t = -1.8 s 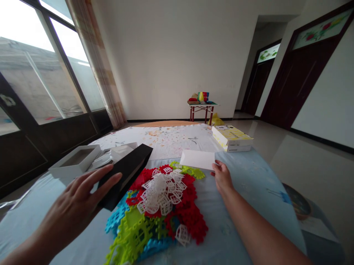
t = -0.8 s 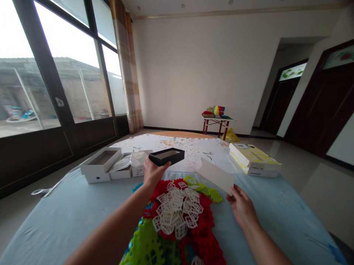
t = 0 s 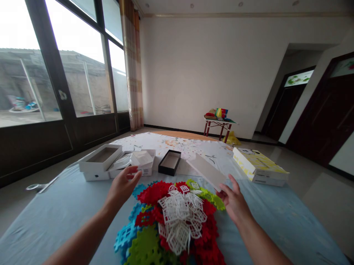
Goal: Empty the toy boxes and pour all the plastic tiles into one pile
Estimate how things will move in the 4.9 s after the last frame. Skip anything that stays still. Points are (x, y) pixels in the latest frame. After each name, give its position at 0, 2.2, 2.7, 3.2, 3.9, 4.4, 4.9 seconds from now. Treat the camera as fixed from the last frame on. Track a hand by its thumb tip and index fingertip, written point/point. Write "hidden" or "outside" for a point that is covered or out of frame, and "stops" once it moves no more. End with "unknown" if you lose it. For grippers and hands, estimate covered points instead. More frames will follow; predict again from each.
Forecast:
small white box lid: (208, 172) (167, 155) stops
yellow and white cardboard box: (259, 172) hidden (248, 173) (227, 194) (230, 189) stops
yellow cartoon box lid: (260, 162) hidden (249, 162) (234, 180) (259, 156) (286, 188) (283, 192)
left hand: (143, 172)/(139, 168) (125, 191)/(125, 193) (131, 192)/(130, 193) (129, 191)/(130, 191) (129, 190)/(130, 190) (130, 191)/(131, 191) (142, 195)/(143, 190)

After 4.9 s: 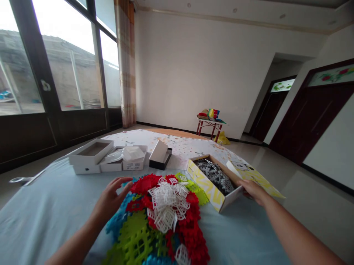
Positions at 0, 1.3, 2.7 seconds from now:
yellow and white cardboard box: (215, 183) (193, 168) (126, 156)
bunch of grey plastic tiles: (214, 175) (191, 166) (118, 198)
left hand: (133, 186)/(134, 181) (123, 205)/(129, 196) (76, 186)/(91, 180)
right hand: (237, 182)/(238, 185) (216, 164)/(214, 160) (135, 183)/(133, 155)

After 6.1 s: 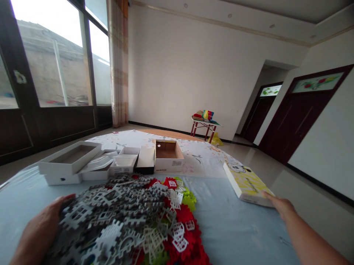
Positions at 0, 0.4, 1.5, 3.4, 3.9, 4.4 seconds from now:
yellow cartoon box lid: hidden (211, 141) (168, 146) hidden (170, 147) (168, 146)

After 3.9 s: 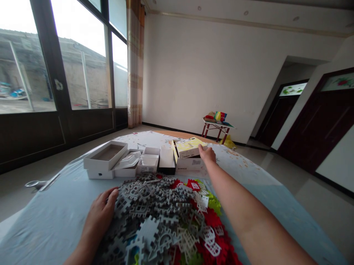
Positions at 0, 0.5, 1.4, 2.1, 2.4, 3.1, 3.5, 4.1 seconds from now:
bunch of grey plastic tiles: (150, 212) (150, 212) (150, 212) (165, 220) (165, 220) (146, 226) (137, 229) (142, 235)
left hand: (116, 190)/(119, 190) (116, 190)/(119, 189) (135, 192)/(128, 183) (191, 227)/(182, 188) (176, 237)/(184, 202) (148, 199)/(152, 188) (119, 188)/(122, 185) (141, 199)/(143, 193)
right hand: (199, 146)/(204, 149) (203, 148)/(207, 151) (221, 206)/(221, 199) (218, 214)/(217, 199) (217, 218)/(216, 198) (181, 194)/(185, 176) (196, 197)/(196, 188) (181, 209)/(185, 190)

